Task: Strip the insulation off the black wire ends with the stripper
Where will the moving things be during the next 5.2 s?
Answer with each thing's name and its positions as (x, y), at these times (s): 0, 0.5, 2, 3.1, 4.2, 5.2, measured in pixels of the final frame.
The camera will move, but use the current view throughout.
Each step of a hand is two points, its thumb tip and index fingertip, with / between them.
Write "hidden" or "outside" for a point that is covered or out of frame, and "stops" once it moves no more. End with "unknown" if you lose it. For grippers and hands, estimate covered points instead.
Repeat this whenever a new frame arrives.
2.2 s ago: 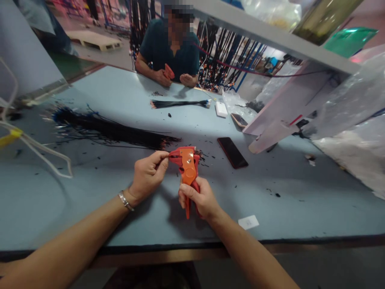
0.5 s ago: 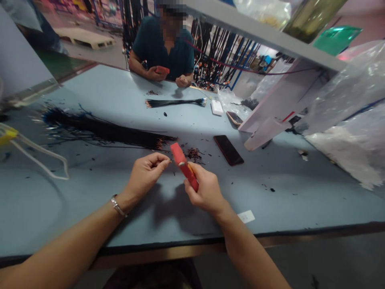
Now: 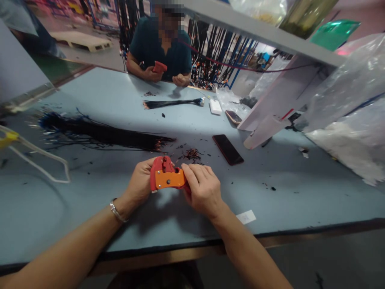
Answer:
orange and red wire stripper: (171, 178) (171, 177) (182, 171) (182, 168) (183, 161) (169, 197)
thin black wire: hidden hidden (171, 171) (172, 167) (174, 162) (160, 158)
left hand: (173, 169)/(171, 168) (174, 171)/(173, 170) (171, 171)/(170, 178) (172, 170)/(171, 176) (176, 164)/(176, 169) (163, 159)/(164, 162)
right hand: (184, 181)/(181, 165) (184, 181)/(181, 163) (178, 193)/(173, 183) (177, 184)/(178, 184) (180, 175)/(184, 181) (178, 226)/(162, 216)

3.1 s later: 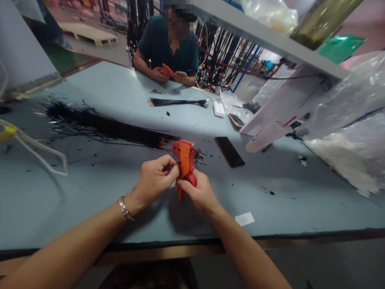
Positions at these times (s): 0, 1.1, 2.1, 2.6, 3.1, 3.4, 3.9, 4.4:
orange and red wire stripper: (185, 166) (186, 160) (172, 193) (174, 188) (192, 168) (192, 166) (189, 168) (167, 193)
thin black wire: (176, 164) (177, 160) (164, 155) (163, 156) (166, 154) (165, 152) (158, 147) (154, 144)
left hand: (176, 167)/(175, 173) (180, 161)/(179, 167) (167, 156)/(167, 159) (168, 158)/(167, 161) (168, 157)/(168, 159) (167, 154)/(167, 157) (159, 147)/(159, 150) (154, 144)/(154, 147)
right hand: (180, 181)/(180, 182) (183, 173)/(187, 179) (181, 221)/(164, 211) (185, 213)/(163, 205) (192, 190)/(176, 178) (190, 189)/(179, 177) (187, 189)/(184, 181) (171, 205)/(175, 184)

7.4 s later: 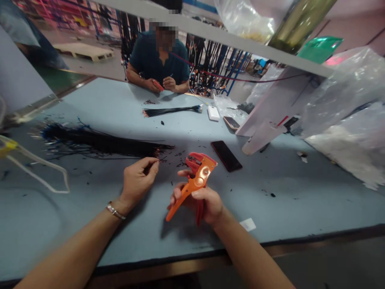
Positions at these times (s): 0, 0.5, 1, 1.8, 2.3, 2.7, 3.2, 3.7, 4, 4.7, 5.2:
orange and red wire stripper: (196, 181) (194, 175) (199, 175) (187, 183) (190, 171) (188, 174) (185, 177) (186, 173) (185, 177) (183, 181) (183, 180)
thin black wire: (158, 161) (156, 161) (136, 151) (161, 164) (158, 164) (154, 161) (157, 162) (159, 165) (159, 163) (160, 168) (160, 169)
left hand: (158, 163)/(159, 163) (155, 163)/(156, 163) (139, 153)/(141, 154) (161, 166)/(161, 169) (158, 166)/(159, 169) (155, 163)/(155, 166) (156, 164)/(158, 164) (159, 166)/(158, 169) (158, 165)/(160, 165) (160, 170)/(162, 172) (161, 170)/(163, 172)
right hand: (194, 195)/(180, 176) (189, 193)/(185, 181) (187, 189)/(183, 181) (191, 216)/(172, 196) (185, 205)/(179, 174) (186, 204)/(174, 179) (184, 198)/(174, 187) (182, 197)/(179, 186) (189, 198)/(178, 189) (187, 202)/(176, 192) (184, 201)/(179, 197)

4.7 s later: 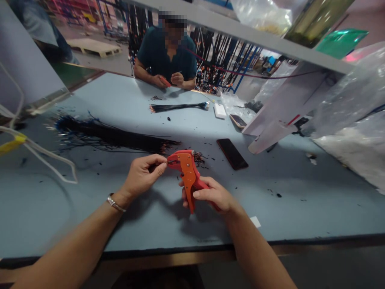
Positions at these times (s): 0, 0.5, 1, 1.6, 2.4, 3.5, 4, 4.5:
orange and red wire stripper: (189, 175) (190, 175) (189, 175) (190, 176) (188, 176) (192, 170) (191, 170) (178, 174)
left hand: (167, 164)/(169, 166) (168, 164)/(170, 166) (168, 164)/(170, 166) (169, 163)/(171, 165) (167, 161)/(171, 164) (165, 160)/(165, 165) (173, 167)/(170, 174) (177, 170)/(175, 172)
right hand: (193, 196)/(182, 186) (191, 194)/(185, 191) (188, 195)/(188, 196) (186, 195)/(188, 197) (181, 195)/(186, 199) (191, 188)/(184, 179) (186, 190)/(183, 181) (187, 191)/(184, 172)

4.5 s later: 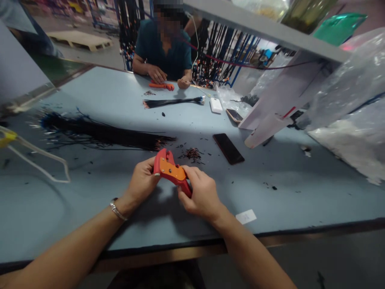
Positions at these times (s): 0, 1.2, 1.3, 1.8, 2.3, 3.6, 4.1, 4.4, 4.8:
orange and red wire stripper: (173, 171) (176, 169) (176, 168) (178, 165) (180, 164) (189, 165) (192, 181) (183, 190) (179, 191)
left hand: (171, 167)/(170, 169) (178, 168)/(174, 172) (178, 167)/(175, 170) (177, 164)/(176, 168) (179, 163)/(179, 167) (149, 148)/(149, 148) stops
right hand: (182, 188)/(179, 168) (184, 186)/(181, 172) (184, 185)/(181, 172) (185, 182)/(183, 172) (185, 177)/(186, 174) (196, 179)/(185, 177) (201, 194)/(200, 180) (196, 196)/(194, 182) (195, 194)/(191, 180)

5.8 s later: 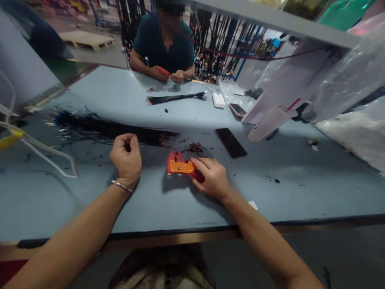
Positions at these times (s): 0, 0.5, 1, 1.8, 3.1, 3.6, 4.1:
orange and red wire stripper: (184, 167) (194, 160) (189, 166) (196, 159) (190, 160) (190, 161) (193, 162)
thin black wire: hidden hidden (143, 137) (169, 140) (164, 146) (164, 148) (166, 149)
left hand: (137, 138)/(137, 138) (143, 156)/(145, 159) (145, 138)/(145, 140) (173, 141)/(171, 144) (164, 148)/(164, 151) (163, 151)/(163, 153) (167, 150)/(166, 152)
right hand: (192, 175)/(189, 160) (203, 169)/(202, 154) (199, 173)/(195, 159) (206, 169)/(204, 153) (192, 172)/(182, 165) (189, 176)/(182, 167) (199, 176)/(184, 169)

